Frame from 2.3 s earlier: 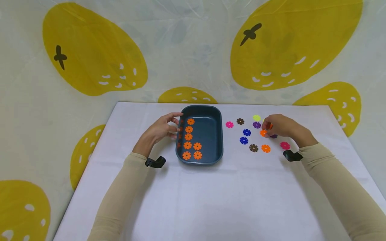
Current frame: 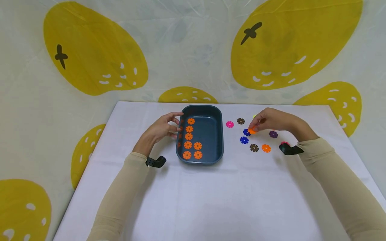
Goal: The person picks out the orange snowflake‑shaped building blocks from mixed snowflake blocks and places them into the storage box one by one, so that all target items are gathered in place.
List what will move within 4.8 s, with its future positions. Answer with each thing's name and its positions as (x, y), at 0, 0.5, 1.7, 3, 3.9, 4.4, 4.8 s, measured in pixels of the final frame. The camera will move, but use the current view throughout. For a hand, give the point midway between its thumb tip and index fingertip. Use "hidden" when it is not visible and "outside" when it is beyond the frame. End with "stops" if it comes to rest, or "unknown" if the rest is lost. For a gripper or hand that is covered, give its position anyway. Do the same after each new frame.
orange snowflake block: (252, 131) (245, 128) (223, 127) (205, 131) (200, 136) stops
right hand: (256, 130) (248, 126) (227, 125) (208, 129) (204, 136) (205, 131) (213, 127)

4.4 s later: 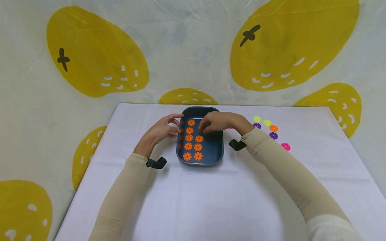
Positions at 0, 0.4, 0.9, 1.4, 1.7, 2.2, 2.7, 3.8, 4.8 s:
right hand: (205, 132) (212, 128) (227, 126) (243, 131) (251, 135) (262, 141) (268, 146) (270, 151) (270, 149)

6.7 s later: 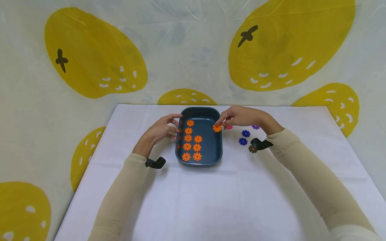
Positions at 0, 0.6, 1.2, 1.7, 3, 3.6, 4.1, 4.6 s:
orange snowflake block: (217, 128) (206, 126) (200, 130) stops
right hand: (223, 125) (212, 124) (203, 128) (204, 129) (217, 123) (238, 123) (256, 124) (270, 123)

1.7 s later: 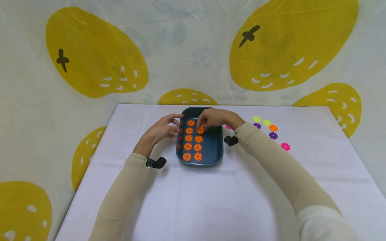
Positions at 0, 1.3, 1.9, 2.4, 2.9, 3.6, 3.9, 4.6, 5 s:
right hand: (205, 129) (218, 123) (239, 123) (257, 124) (271, 124) (281, 129) (279, 129) (279, 128) (278, 125)

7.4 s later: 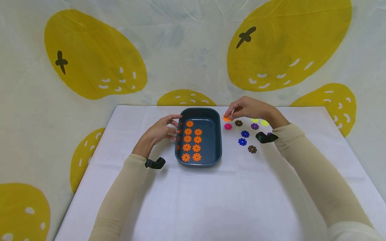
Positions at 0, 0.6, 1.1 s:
orange snowflake block: (227, 119) (214, 119) (205, 121)
right hand: (231, 118) (219, 119) (209, 121)

